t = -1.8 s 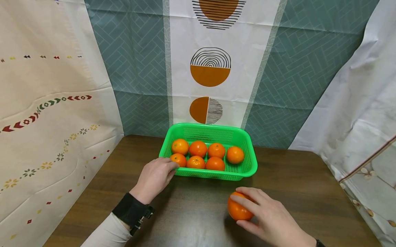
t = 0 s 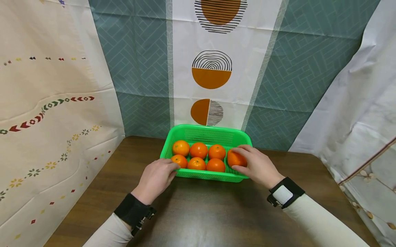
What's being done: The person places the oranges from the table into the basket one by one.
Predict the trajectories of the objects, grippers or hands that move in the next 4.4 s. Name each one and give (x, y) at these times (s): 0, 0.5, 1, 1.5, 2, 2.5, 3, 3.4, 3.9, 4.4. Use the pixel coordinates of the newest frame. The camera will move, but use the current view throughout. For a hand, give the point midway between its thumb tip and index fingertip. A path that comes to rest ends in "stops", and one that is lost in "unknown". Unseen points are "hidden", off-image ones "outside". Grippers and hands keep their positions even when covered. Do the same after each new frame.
orange: (238, 158) (236, 163) (236, 164) (235, 166) stops
right hand: (230, 160) (229, 164) (229, 165) (228, 166) (228, 167) stops

